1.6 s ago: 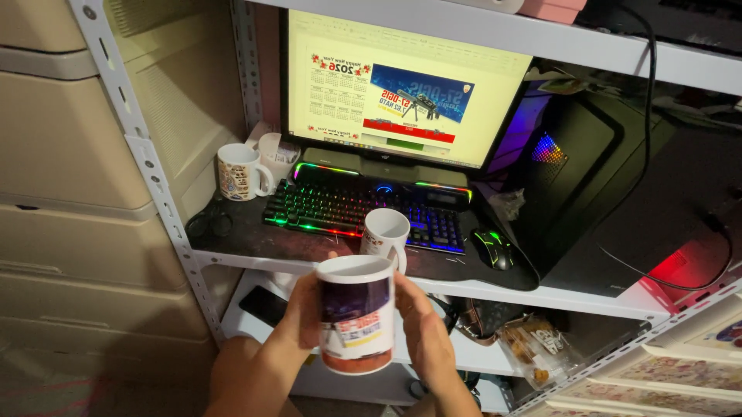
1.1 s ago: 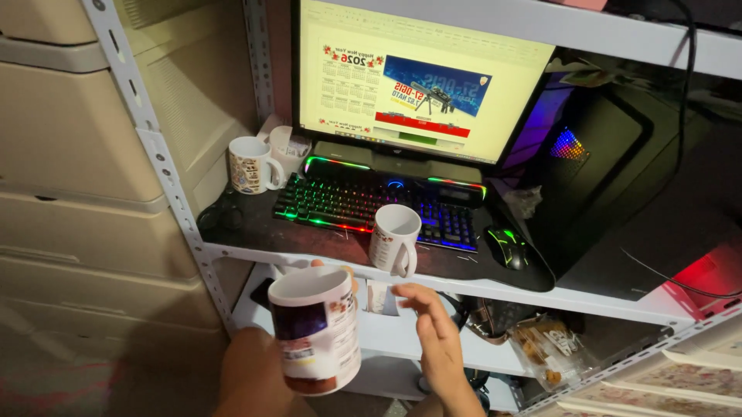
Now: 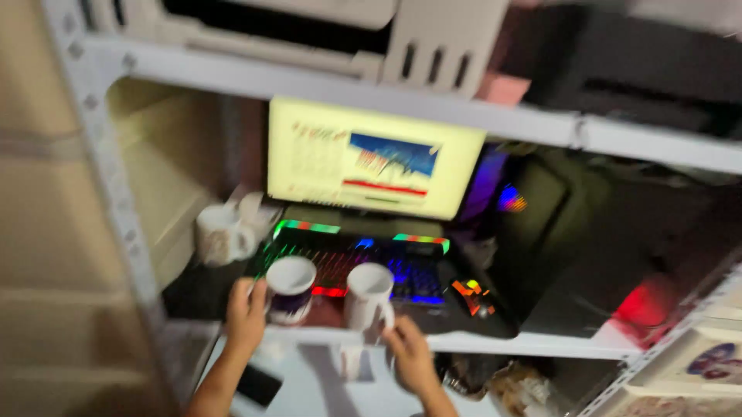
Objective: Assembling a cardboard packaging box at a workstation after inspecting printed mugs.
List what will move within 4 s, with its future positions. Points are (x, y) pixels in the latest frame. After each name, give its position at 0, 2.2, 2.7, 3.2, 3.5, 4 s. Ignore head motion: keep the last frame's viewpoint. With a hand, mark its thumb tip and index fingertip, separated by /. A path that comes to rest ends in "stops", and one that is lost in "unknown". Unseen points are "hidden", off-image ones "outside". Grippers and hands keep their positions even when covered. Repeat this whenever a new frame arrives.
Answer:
right hand: (385, 330)/(382, 331) outside outside outside outside outside

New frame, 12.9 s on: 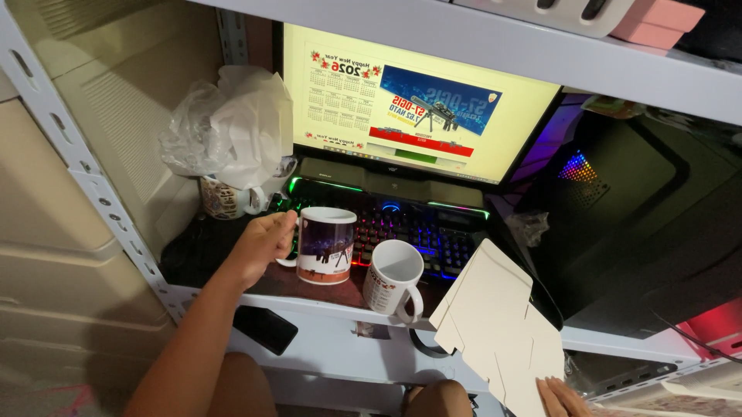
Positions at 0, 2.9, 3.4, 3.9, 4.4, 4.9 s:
mug with dark purple and red print: (326, 246) (329, 257) (323, 254) (310, 256) (292, 256) (275, 256)
left hand: (292, 210)/(283, 240) (303, 235)/(306, 255) (292, 228)/(293, 245) (271, 215)/(264, 246) (244, 216)/(257, 243) (204, 229)/(202, 233)

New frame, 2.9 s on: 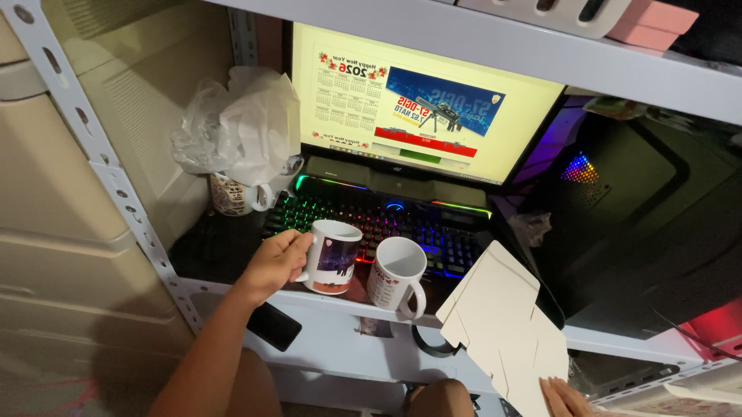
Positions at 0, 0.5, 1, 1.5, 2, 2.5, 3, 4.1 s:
mug with dark purple and red print: (332, 257) (325, 254) (312, 256) (295, 256) (280, 256) stops
white cardboard box blank: hidden hidden (507, 332) (510, 332) (501, 319) (497, 331) (493, 340) (439, 359)
left hand: (306, 235)/(309, 255) (295, 228)/(296, 245) (275, 215)/(267, 245) (248, 215)/(261, 243) (209, 228)/(207, 231) (438, 400)/(467, 361) (422, 372)/(444, 347) (373, 411)/(388, 388)

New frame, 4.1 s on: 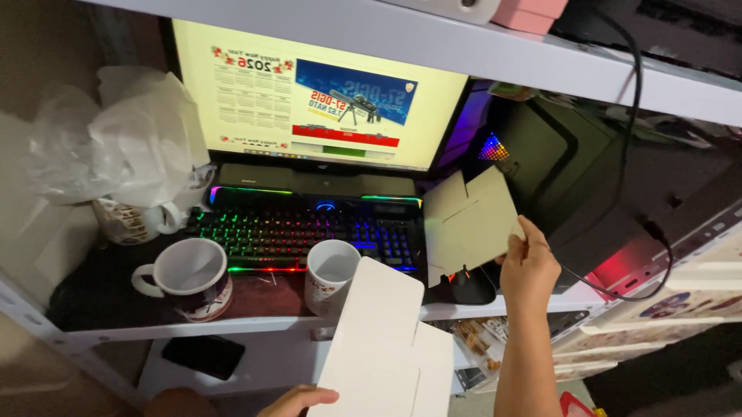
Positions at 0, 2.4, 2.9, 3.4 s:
white cardboard box blank: (385, 353) (414, 344) (412, 344) (413, 351)
left hand: outside/(338, 395) (346, 361)/(345, 325) (346, 357)/(347, 341) (344, 358)/(356, 344)

